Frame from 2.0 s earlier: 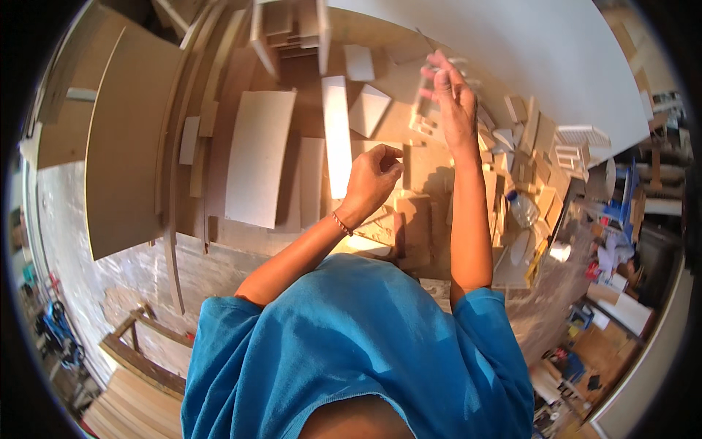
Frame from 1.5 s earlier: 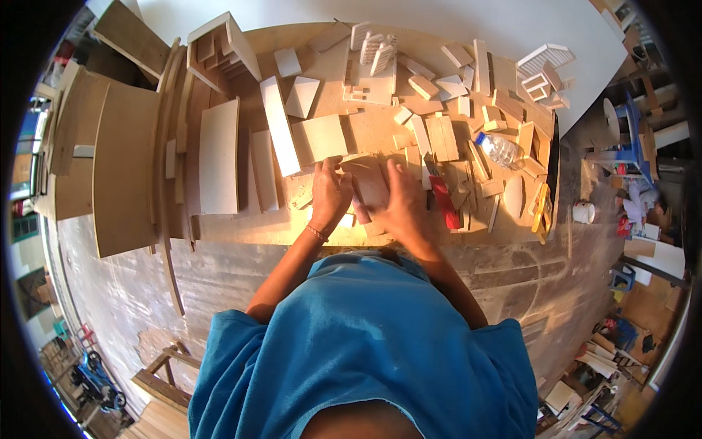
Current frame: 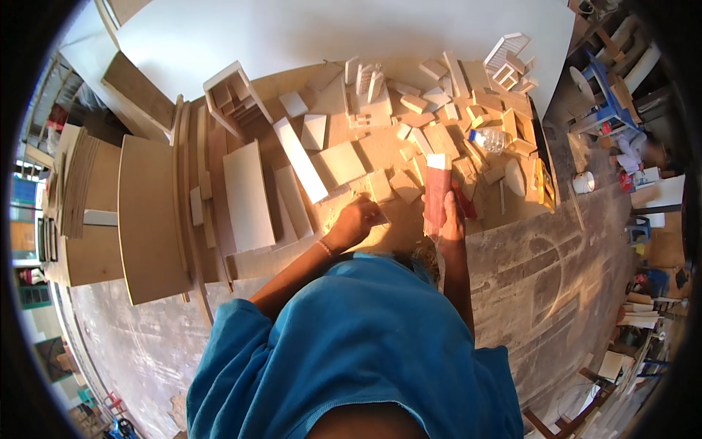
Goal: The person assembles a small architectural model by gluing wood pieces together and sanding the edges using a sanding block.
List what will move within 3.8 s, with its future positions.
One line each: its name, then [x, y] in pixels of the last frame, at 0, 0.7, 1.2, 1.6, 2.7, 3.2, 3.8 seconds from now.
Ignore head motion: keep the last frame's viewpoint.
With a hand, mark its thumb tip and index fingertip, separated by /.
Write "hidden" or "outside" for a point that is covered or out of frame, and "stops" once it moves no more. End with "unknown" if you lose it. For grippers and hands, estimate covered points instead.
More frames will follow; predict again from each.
wooden sanding block with red sandpaper: [437, 193] [380, 186] [382, 161] [377, 164] [383, 169] [382, 193] [387, 170]
left hand: [380, 219]/[378, 215] [371, 194]/[369, 195] [391, 211]/[391, 207] [388, 218]/[390, 212] [393, 211]/[392, 209] [378, 201]/[379, 198] [378, 193]/[378, 196]
right hand: [451, 193]/[438, 184] [386, 199]/[385, 178] [388, 172]/[386, 167] [381, 178]/[382, 168] [386, 178]/[384, 170] [386, 196]/[382, 185] [392, 179]/[385, 170]

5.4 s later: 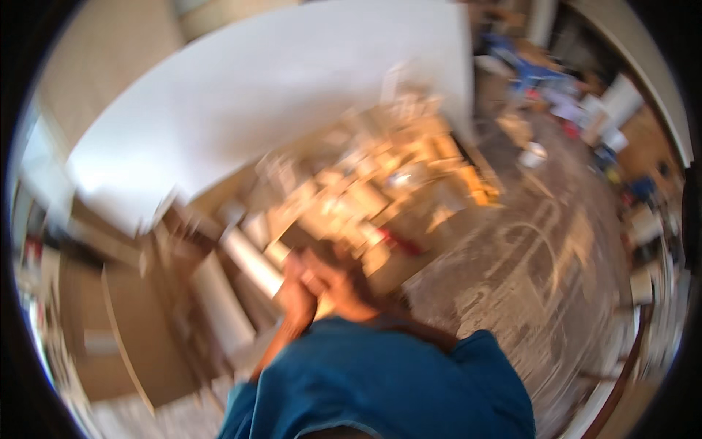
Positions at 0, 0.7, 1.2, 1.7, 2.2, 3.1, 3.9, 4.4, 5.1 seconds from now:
wooden sanding block with red sandpaper: [307, 246] [442, 263] [525, 338] [549, 400] [549, 363] [567, 265] [615, 234] [628, 212] [633, 211]
left hand: [291, 261]/[305, 253] [409, 282]/[415, 272] [510, 347]/[516, 341] [531, 402]/[534, 399] [525, 367]/[530, 365] [549, 271]/[553, 269] [604, 237]/[609, 237] [619, 217]/[622, 216] [626, 212]/[627, 215]
right hand: [308, 272]/[305, 253] [427, 283]/[436, 261] [508, 352]/[527, 339] [539, 405]/[550, 398] [540, 373]/[550, 362] [563, 271]/[568, 262] [614, 235]/[615, 233] [625, 213]/[627, 212] [634, 213]/[632, 209]

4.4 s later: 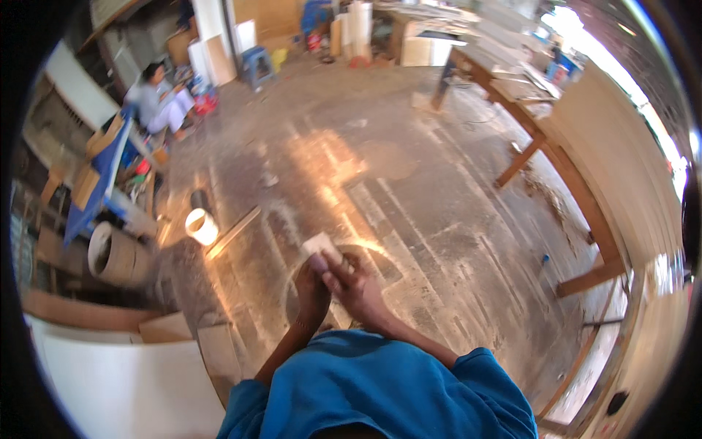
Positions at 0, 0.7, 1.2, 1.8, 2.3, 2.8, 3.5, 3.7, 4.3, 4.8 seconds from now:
wooden sanding block with red sandpaper: [326, 255] [333, 193] [314, 250] [300, 367] outside outside hidden outside hidden hidden
small flat white wood piece: hidden [329, 241] [324, 274] [317, 361] outside outside outside hidden outside outside
left hand: [327, 274]/[328, 263] [325, 235]/[332, 232] [330, 269]/[329, 266] [322, 362]/[322, 355] outside outside outside unknown
right hand: [325, 277]/[325, 254] [340, 197]/[328, 186] [335, 250]/[316, 246] [309, 361]/[299, 359] outside outside unknown

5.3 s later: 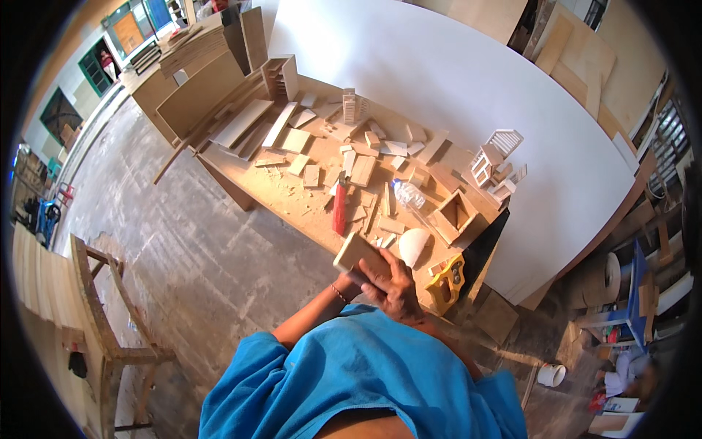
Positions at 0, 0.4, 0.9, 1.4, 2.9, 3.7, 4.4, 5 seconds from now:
wooden sanding block with red sandpaper: [364, 261] [318, 263] [266, 228] [250, 223] [298, 123] [266, 111] [284, 132] [279, 133]
small flat white wood piece: [343, 266] [311, 264] [273, 261] [262, 257] [279, 125] [254, 130] [256, 130] [260, 138]
left hand: [374, 259]/[379, 255] [330, 251]/[339, 248] [275, 245]/[276, 252] [264, 235]/[266, 241] [276, 125]/[277, 126] [253, 129]/[262, 126] [251, 127]/[265, 137] [258, 137]/[269, 139]
right hand: [368, 281]/[366, 258] [324, 283]/[318, 260] [266, 247]/[268, 228] [250, 240]/[249, 221] [308, 118]/[302, 120] [259, 116]/[271, 117] [278, 133]/[285, 136] [273, 136]/[286, 136]

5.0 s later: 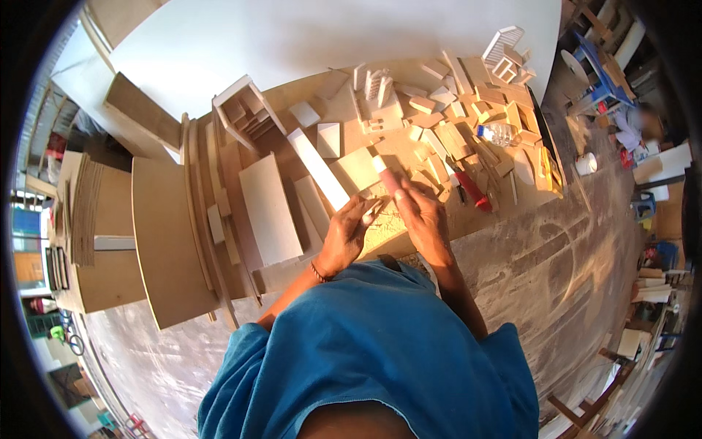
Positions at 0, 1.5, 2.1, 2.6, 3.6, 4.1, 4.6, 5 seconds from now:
wooden sanding block with red sandpaper: [392, 183] [369, 194] [361, 195] [372, 187] [369, 187] [357, 197] [371, 184] [370, 186]
left hand: [373, 212]/[379, 200] [371, 215]/[373, 206] [365, 211]/[368, 202] [370, 217]/[370, 208] [367, 216]/[369, 210] [363, 212]/[366, 201] [369, 215]/[372, 206] [369, 216]/[371, 206]
right hand: [397, 193]/[399, 178] [375, 208]/[378, 191] [370, 210]/[371, 191] [375, 203]/[377, 189] [372, 201]/[374, 186] [365, 212]/[367, 193] [373, 200]/[375, 185] [373, 201]/[374, 187]

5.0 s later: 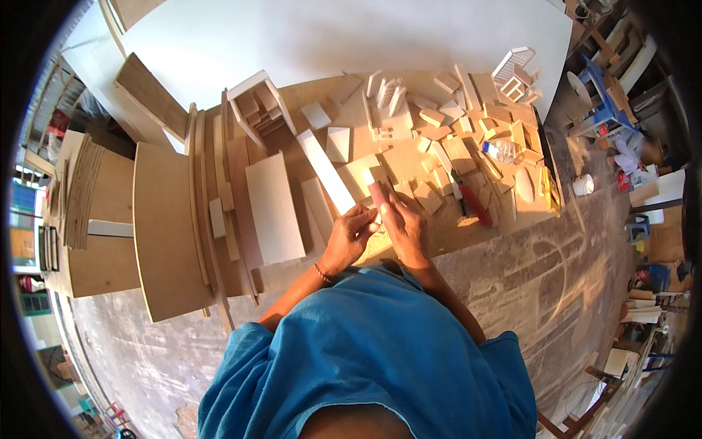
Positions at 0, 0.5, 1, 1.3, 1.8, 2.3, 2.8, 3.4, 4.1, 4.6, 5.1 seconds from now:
wooden sanding block with red sandpaper: [380, 193] [371, 202] [383, 191] [380, 189] [368, 199] [380, 191] [368, 202] [370, 196] [399, 187] [367, 186] [379, 169]
small flat white wood piece: [377, 219] [378, 217] [379, 215] [379, 215] [379, 217] [380, 218] [375, 219] [369, 220] [366, 220] [363, 220] [360, 220]
left hand: [376, 222]/[379, 212] [372, 216]/[375, 206] [379, 221]/[379, 209] [378, 222]/[379, 209] [374, 217]/[376, 204] [378, 225]/[380, 213] [373, 219]/[375, 207] [374, 218]/[377, 208] [364, 210]/[382, 209] [368, 210]/[368, 210] [362, 196]/[370, 207]
right hand: [382, 208]/[384, 194] [378, 218]/[381, 201] [383, 208]/[385, 193] [383, 204]/[386, 190] [375, 216]/[379, 198] [382, 207]/[386, 192] [374, 218]/[378, 200] [374, 214]/[378, 196] [403, 193]/[398, 189] [371, 205]/[376, 183] [380, 199]/[383, 176]

